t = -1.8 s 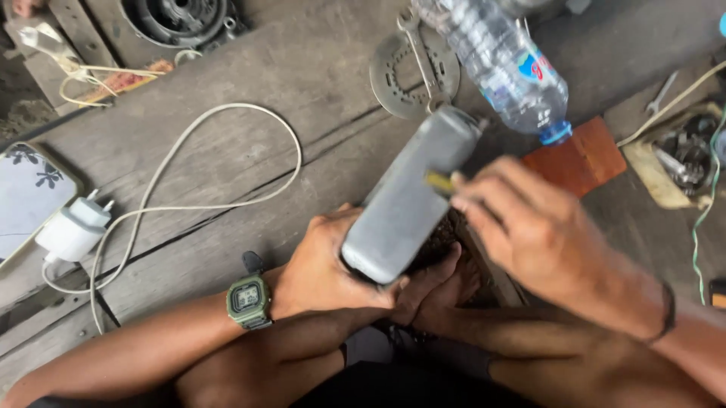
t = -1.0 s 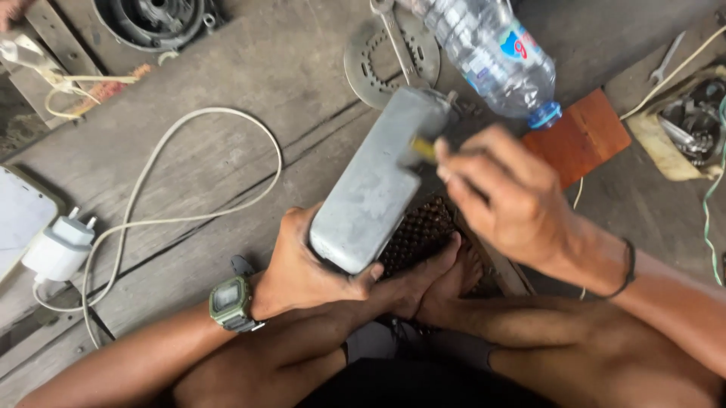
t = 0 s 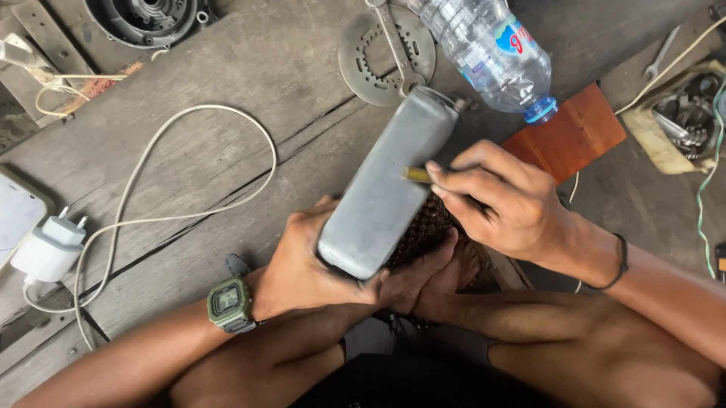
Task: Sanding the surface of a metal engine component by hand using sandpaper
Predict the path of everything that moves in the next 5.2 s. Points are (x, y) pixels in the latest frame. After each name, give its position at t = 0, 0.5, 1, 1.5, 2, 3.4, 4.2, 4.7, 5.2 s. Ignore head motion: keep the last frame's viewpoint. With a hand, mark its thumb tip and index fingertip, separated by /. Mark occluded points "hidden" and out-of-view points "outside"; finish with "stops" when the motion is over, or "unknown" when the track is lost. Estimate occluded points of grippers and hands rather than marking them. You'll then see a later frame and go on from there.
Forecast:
grey metal engine cover: (383, 184) (384, 181) (387, 182) (388, 179) (387, 179) (386, 190) (398, 184) (391, 203) (379, 192)
thin yellow sanding stick: (422, 176) (427, 172) (430, 168) (436, 157) (439, 127) (451, 145) (469, 86) (429, 126) (406, 194)
left hand: (377, 281)/(370, 231) (377, 281)/(369, 236) (380, 279)/(370, 237) (380, 280)/(369, 238) (383, 278)/(373, 234) (389, 280)/(381, 239) (396, 276)/(386, 236) stops
right hand: (447, 184)/(446, 179) (456, 169)/(456, 171) (450, 172)/(456, 168) (448, 171)/(453, 167) (460, 154)/(455, 139) (425, 173)/(466, 125) (417, 145)/(457, 101) (384, 183)/(428, 139) (376, 212)/(412, 172)

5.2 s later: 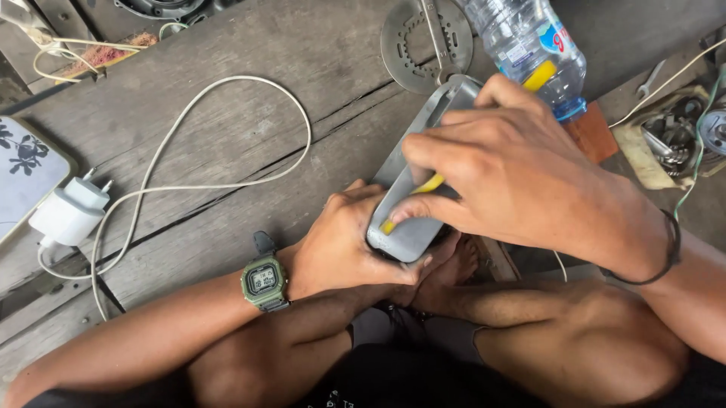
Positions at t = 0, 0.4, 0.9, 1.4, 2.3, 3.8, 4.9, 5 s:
grey metal engine cover: (406, 179) (425, 172) (428, 169) (428, 170) (424, 165) (424, 161) (420, 177) (417, 173)
thin yellow sanding stick: (434, 182) (491, 149) (428, 227) (438, 214) (437, 221) (423, 236) (456, 143) (433, 177)
right hand: (403, 198)/(442, 161) (437, 184)/(475, 167) (438, 173)/(464, 179) (449, 141)/(484, 172) (446, 146)/(478, 178) (422, 169)/(447, 187) (451, 104)/(477, 127) (445, 117)/(473, 142)

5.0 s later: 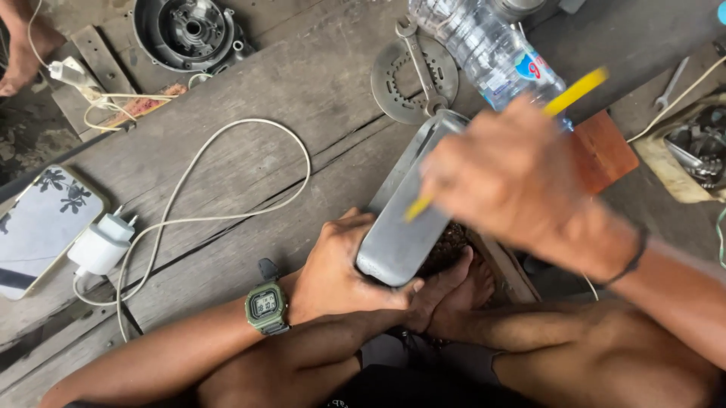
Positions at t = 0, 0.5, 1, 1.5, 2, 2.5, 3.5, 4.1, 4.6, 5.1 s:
thin yellow sanding stick: (422, 204) (409, 215) (413, 220) (431, 187) (411, 235) (448, 166) (443, 179) (446, 165) (411, 227) (439, 177)
right hand: (430, 149)/(457, 171) (408, 178)/(429, 187) (423, 164)/(447, 181) (432, 143)/(461, 167) (416, 169)/(440, 189) (446, 124)/(475, 149) (441, 130)/(467, 151) (446, 122)/(475, 149) (416, 159)/(441, 178) (444, 133)/(470, 155)

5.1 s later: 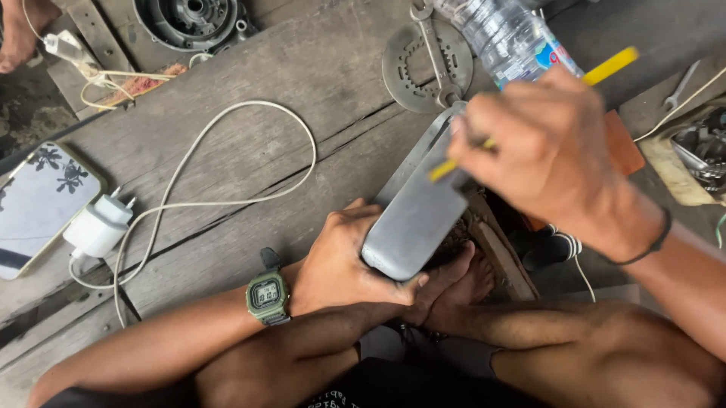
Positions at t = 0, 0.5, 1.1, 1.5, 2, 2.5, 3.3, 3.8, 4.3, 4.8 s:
thin yellow sanding stick: (448, 167) (424, 219) (449, 174) (423, 221) (442, 176) (442, 180) (489, 133) (428, 207) (461, 147) (427, 220)
left hand: (413, 284)/(407, 241) (414, 288)/(404, 244) (415, 287)/(405, 244) (414, 285)/(405, 243) (414, 285)/(406, 241) (413, 286)/(401, 245) (415, 287)/(398, 250) (413, 289)/(398, 253) (413, 285)/(401, 247) (411, 285)/(401, 247)
right hand: (455, 120)/(482, 143) (431, 152)/(454, 169) (450, 126)/(481, 151) (431, 154)/(457, 173) (444, 128)/(471, 151) (452, 124)/(483, 152) (470, 150)/(494, 131) (465, 221)/(455, 195) (485, 179)/(472, 158) (470, 226)/(449, 203)

